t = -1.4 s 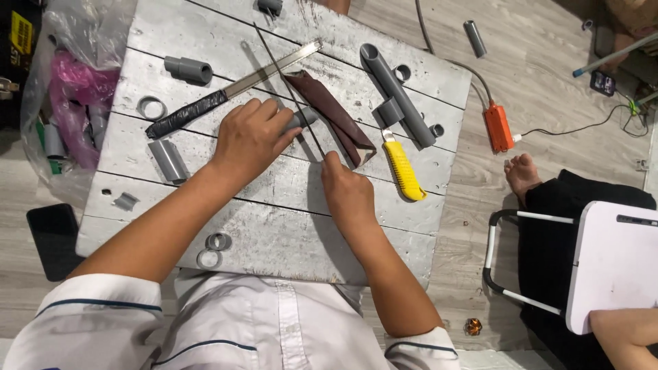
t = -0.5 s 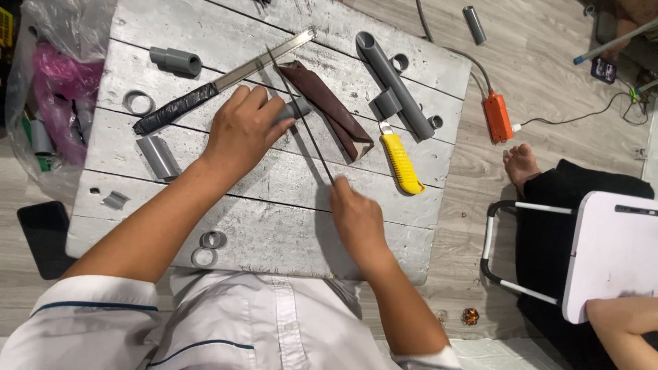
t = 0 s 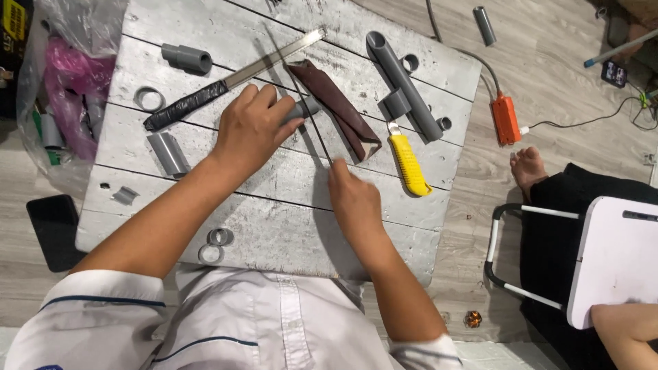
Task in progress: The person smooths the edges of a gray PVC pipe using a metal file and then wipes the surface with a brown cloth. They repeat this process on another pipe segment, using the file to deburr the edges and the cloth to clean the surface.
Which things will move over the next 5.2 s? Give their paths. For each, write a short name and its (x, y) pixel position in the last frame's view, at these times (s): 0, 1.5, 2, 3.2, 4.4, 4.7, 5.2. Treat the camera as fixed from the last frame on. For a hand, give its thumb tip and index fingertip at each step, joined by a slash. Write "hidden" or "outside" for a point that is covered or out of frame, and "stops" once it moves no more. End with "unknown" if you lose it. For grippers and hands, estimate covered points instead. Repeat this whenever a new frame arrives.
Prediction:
gray PVC pipe segment: (292, 113) (291, 133) (289, 133) (271, 137) (271, 149) (255, 135) (284, 155)
long flat brown metal file blade: (300, 98) (267, 91) (248, 84) (269, 130) (243, 134) (255, 139) (248, 134)
left hand: (296, 118)/(283, 111) (297, 148)/(292, 130) (290, 150)/(271, 153) (286, 154)/(272, 144) (287, 150)/(291, 158) (270, 140)/(278, 141) (293, 170)/(309, 158)
right hand: (333, 173)/(335, 173) (338, 161)/(341, 157) (330, 157)/(337, 161) (348, 181)/(341, 183) (329, 190)/(332, 184) stops

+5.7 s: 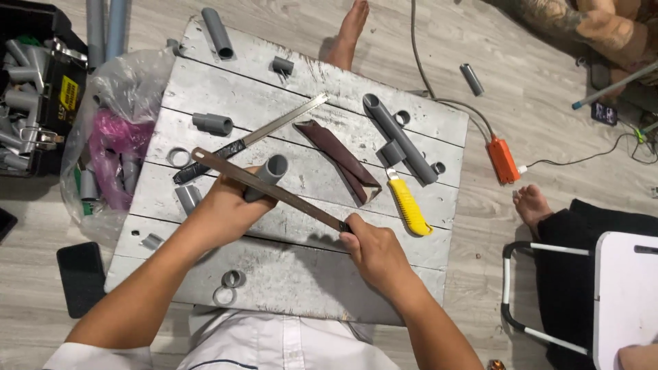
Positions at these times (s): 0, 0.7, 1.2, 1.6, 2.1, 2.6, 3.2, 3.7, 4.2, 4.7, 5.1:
gray PVC pipe segment: (260, 183) (265, 190) (240, 186) (264, 192) (277, 197) (287, 182) (296, 195) (278, 197) (242, 178) (282, 186) (238, 173)
long flat brown metal file blade: (270, 190) (261, 189) (257, 196) (254, 184) (254, 180) (262, 170) (254, 165) (242, 177) (268, 190) (266, 177) (270, 186)
left hand: (270, 200)/(277, 193) (274, 213)/(281, 196) (250, 208)/(247, 206) (273, 211)/(270, 210) (286, 215)/(286, 210) (297, 206)/(296, 194) (300, 219)/(303, 199) (280, 215)/(283, 206) (252, 197)/(256, 193) (290, 204)/(295, 196) (250, 198)/(250, 187)
right hand: (343, 233)/(347, 231) (332, 231)/(337, 226) (339, 238)/(348, 235) (334, 231)/(339, 229) (335, 227)/(338, 229) (340, 215)/(342, 213) (331, 220)/(335, 219) (323, 231)/(333, 223) (343, 240)/(350, 237) (336, 225)/(341, 221) (344, 224)/(346, 226)

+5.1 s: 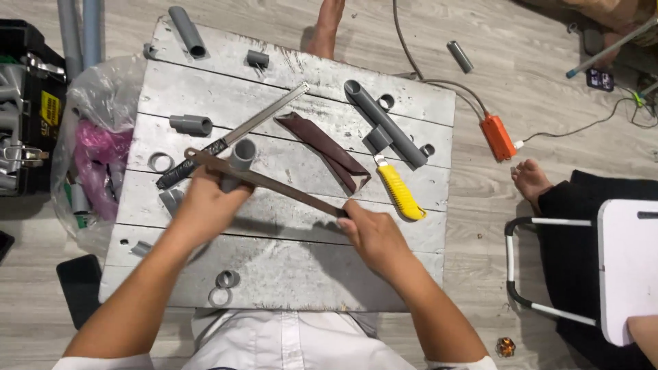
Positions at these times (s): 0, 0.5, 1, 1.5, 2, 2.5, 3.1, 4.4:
gray PVC pipe segment: (234, 172) (260, 184) (272, 189) (264, 182) (264, 188) (273, 198) (265, 201) (286, 217)
long flat brown metal file blade: (266, 183) (254, 180) (247, 174) (332, 180) (274, 152) (272, 149) (286, 187) (319, 204)
left hand: (247, 195)/(248, 185) (269, 201)/(272, 193) (276, 205)/(282, 195) (282, 201)/(271, 205) (281, 203)/(272, 209) (287, 207)/(285, 212) (279, 207)/(274, 209) (296, 215)/(286, 220)
right hand: (341, 217)/(345, 218) (328, 216)/(337, 221) (325, 213)/(331, 218) (358, 212)/(343, 236) (340, 217)/(329, 228) (335, 216)/(330, 224) (342, 234)/(336, 241) (357, 245)/(352, 253)

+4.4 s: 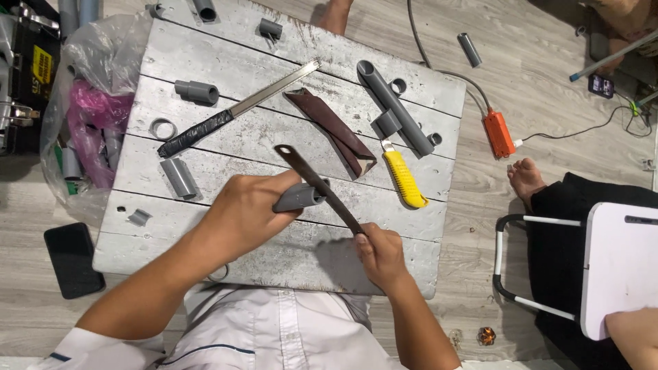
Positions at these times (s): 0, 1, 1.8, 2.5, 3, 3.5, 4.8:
gray PVC pipe segment: (293, 199) (306, 184) (309, 184) (247, 149) (250, 155) (287, 176) (279, 173)
long flat brown metal file blade: (323, 189) (289, 128) (282, 115) (270, 146) (268, 149) (270, 125) (278, 155)
left hand: (303, 199)/(292, 203) (309, 206)/(309, 198) (311, 203)/(309, 198) (263, 162)/(257, 173) (265, 176)/(256, 179) (296, 191)/(288, 199) (288, 187)/(283, 183)
right hand: (360, 232)/(353, 239) (345, 209)/(341, 209) (339, 187)/(335, 202) (335, 203)/(332, 216) (332, 205)/(330, 218) (324, 191)/(320, 205) (346, 207)/(346, 197)

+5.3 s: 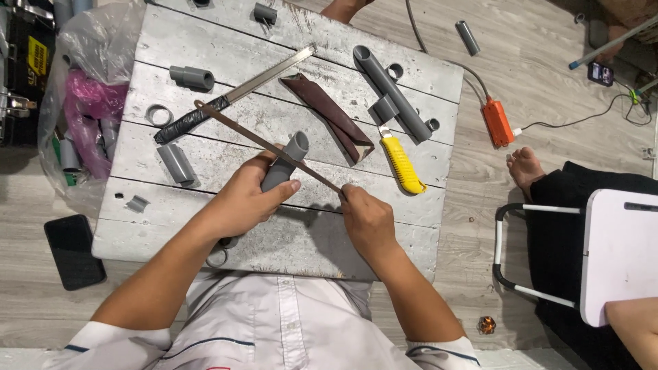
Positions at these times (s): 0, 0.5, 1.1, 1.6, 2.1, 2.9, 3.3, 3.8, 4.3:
gray PVC pipe segment: (280, 169) (273, 175) (259, 163) (302, 194) (295, 196) (269, 173) (237, 165) (258, 172) (268, 175)
long flat brown metal file blade: (270, 148) (278, 163) (284, 161) (272, 150) (251, 156) (262, 161) (277, 170) (269, 167) (269, 166)
left hand: (291, 183)/(293, 174) (284, 191)/(289, 178) (274, 180)/(276, 173) (315, 216)/(326, 178) (305, 213)/(314, 187) (288, 190)/(287, 151) (253, 186)/(249, 155) (275, 195)/(275, 182) (282, 201)/(278, 186)
right hand: (340, 192)/(342, 191) (344, 201)/(346, 204) (356, 199)/(357, 203) (345, 196)/(346, 204) (338, 194)/(336, 203) (344, 198)/(346, 205) (357, 194)/(356, 202) (349, 193)/(350, 199) (349, 194)/(349, 197)

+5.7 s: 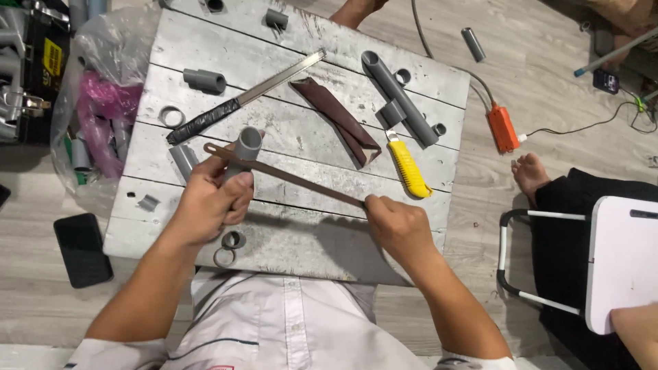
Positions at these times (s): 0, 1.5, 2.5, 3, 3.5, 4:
gray PVC pipe segment: (239, 164) (266, 158) (294, 181) (302, 193) (271, 178) (305, 198)
long flat brown metal file blade: (287, 177) (273, 152) (258, 156) (260, 177) (264, 175) (264, 164)
left hand: (246, 172)/(254, 150) (269, 156)/(282, 137) (313, 196)/(307, 159) (318, 206)/(319, 168) (291, 183)/(283, 145) (322, 210)/(322, 171)
right hand: (371, 198)/(371, 206) (357, 182)/(360, 189) (348, 192)/(353, 198) (348, 188)/(351, 195) (354, 189)/(355, 198) (350, 199)/(349, 204)

